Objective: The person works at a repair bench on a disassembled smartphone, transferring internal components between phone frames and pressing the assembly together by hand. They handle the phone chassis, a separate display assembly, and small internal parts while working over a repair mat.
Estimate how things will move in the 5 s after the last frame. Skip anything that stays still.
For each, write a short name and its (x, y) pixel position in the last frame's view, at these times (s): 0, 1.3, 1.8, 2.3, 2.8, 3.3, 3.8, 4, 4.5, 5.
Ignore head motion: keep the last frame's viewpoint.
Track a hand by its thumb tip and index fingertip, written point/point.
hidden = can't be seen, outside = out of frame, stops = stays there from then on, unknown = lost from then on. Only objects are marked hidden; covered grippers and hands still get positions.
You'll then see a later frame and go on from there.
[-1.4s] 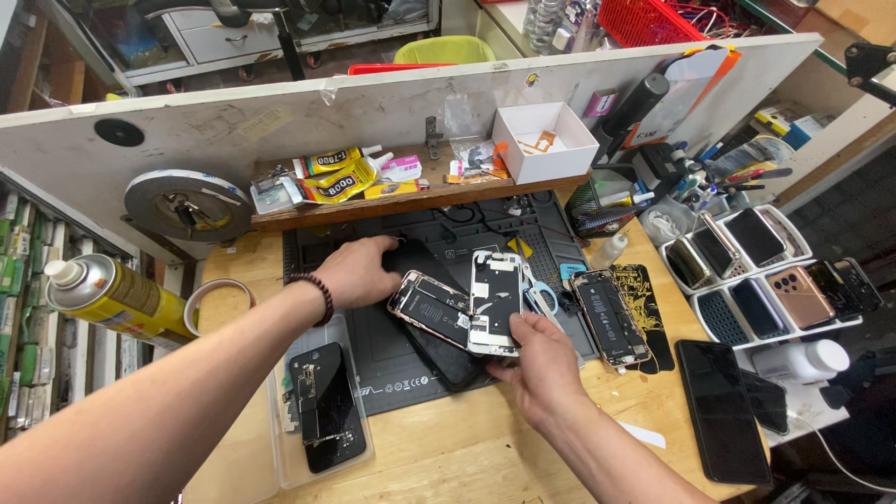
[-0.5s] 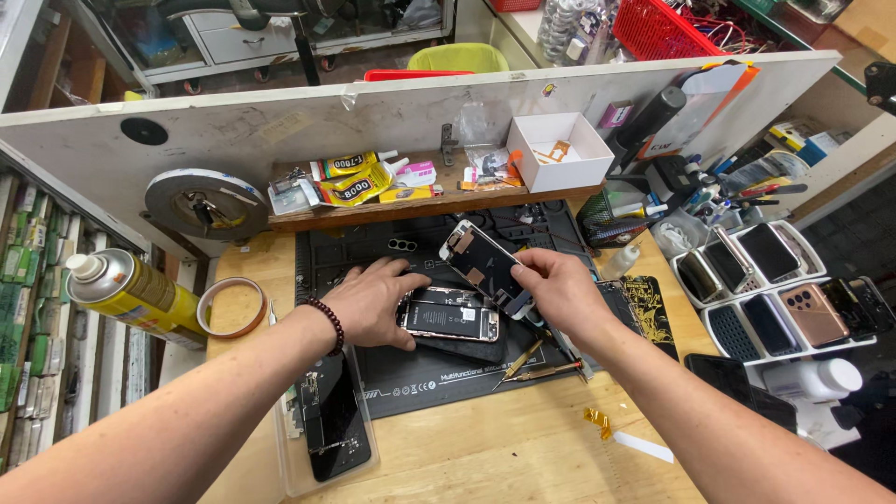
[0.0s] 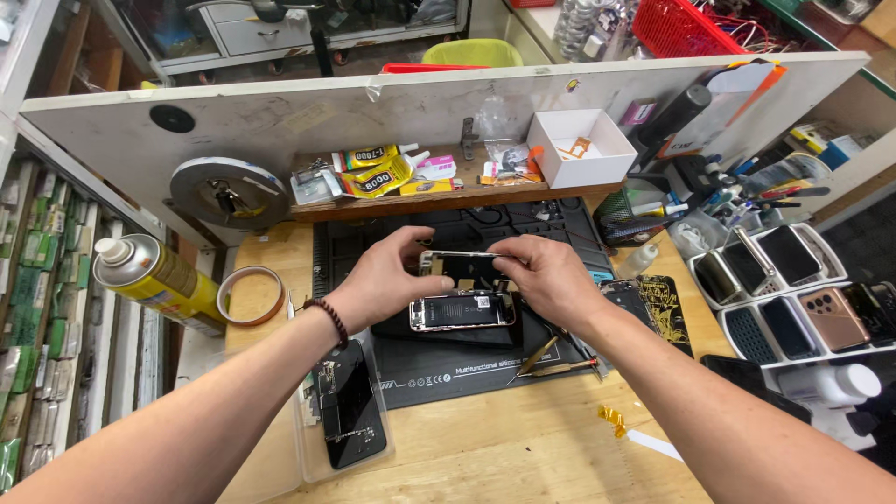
left hand: (444, 283)/(428, 242) (431, 253)/(432, 251) (436, 250)/(439, 243) (441, 251)/(441, 241) (444, 254)/(443, 242) (443, 255)/(443, 244) (443, 257)/(443, 245) (442, 257)/(443, 247) (440, 259)/(443, 248) (439, 265)/(445, 250)
right hand: (496, 263)/(492, 252) (500, 275)/(484, 271) (502, 279)/(488, 278) (501, 284)/(486, 284) (508, 287)/(489, 282) (510, 293)/(488, 286) (507, 300)/(484, 287) stops

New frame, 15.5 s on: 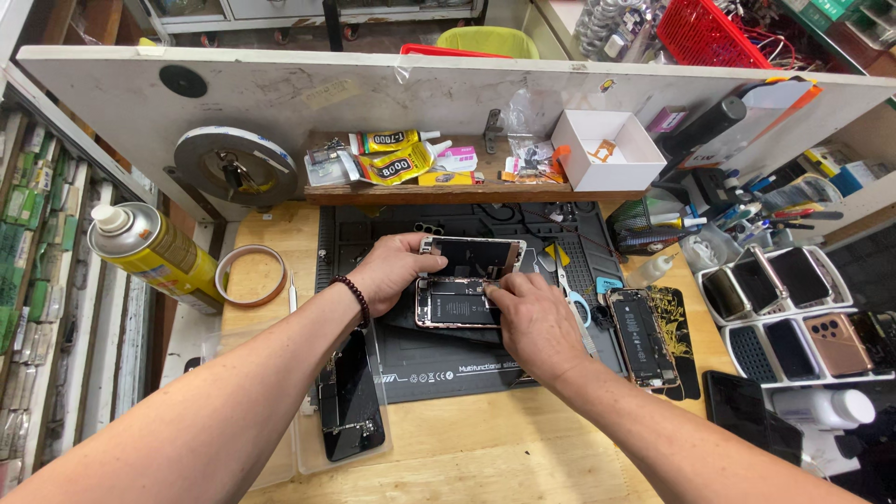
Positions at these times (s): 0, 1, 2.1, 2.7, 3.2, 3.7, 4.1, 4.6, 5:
right hand: (503, 310)/(488, 289) (514, 307)/(509, 276) (509, 308)/(496, 295) (506, 312)/(496, 295) (504, 303)/(493, 291) (501, 318)/(490, 296) (465, 320)/(450, 295) (447, 311)/(433, 287) (449, 311)/(435, 287)

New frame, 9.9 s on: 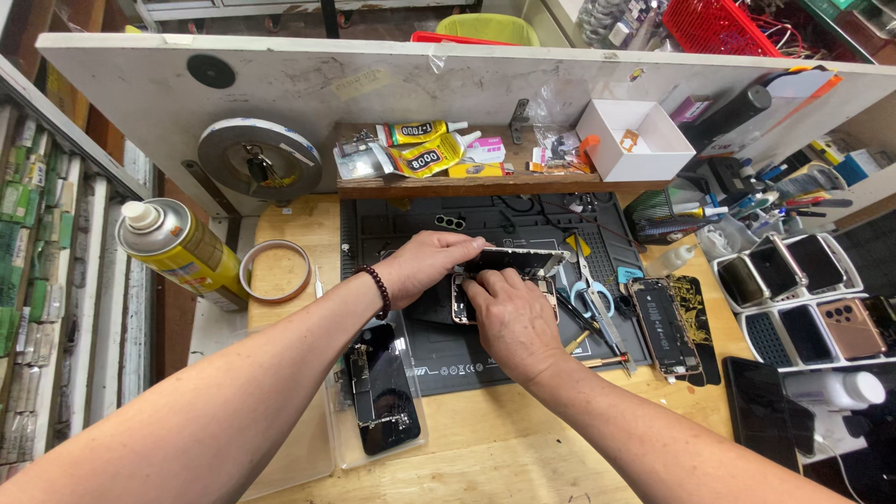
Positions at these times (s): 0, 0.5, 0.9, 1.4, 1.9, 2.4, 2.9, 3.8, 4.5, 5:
black tweezers: (577, 314) (577, 314) (577, 314) (581, 322) (575, 309) (605, 304) (487, 303) stops
right hand: (481, 307)/(467, 281) (473, 290)/(472, 297) (477, 316)/(478, 305) (600, 322)/(601, 315) (575, 316)/(585, 311) (603, 302)/(599, 296) (484, 306)/(483, 293) (487, 305)/(486, 300) stops

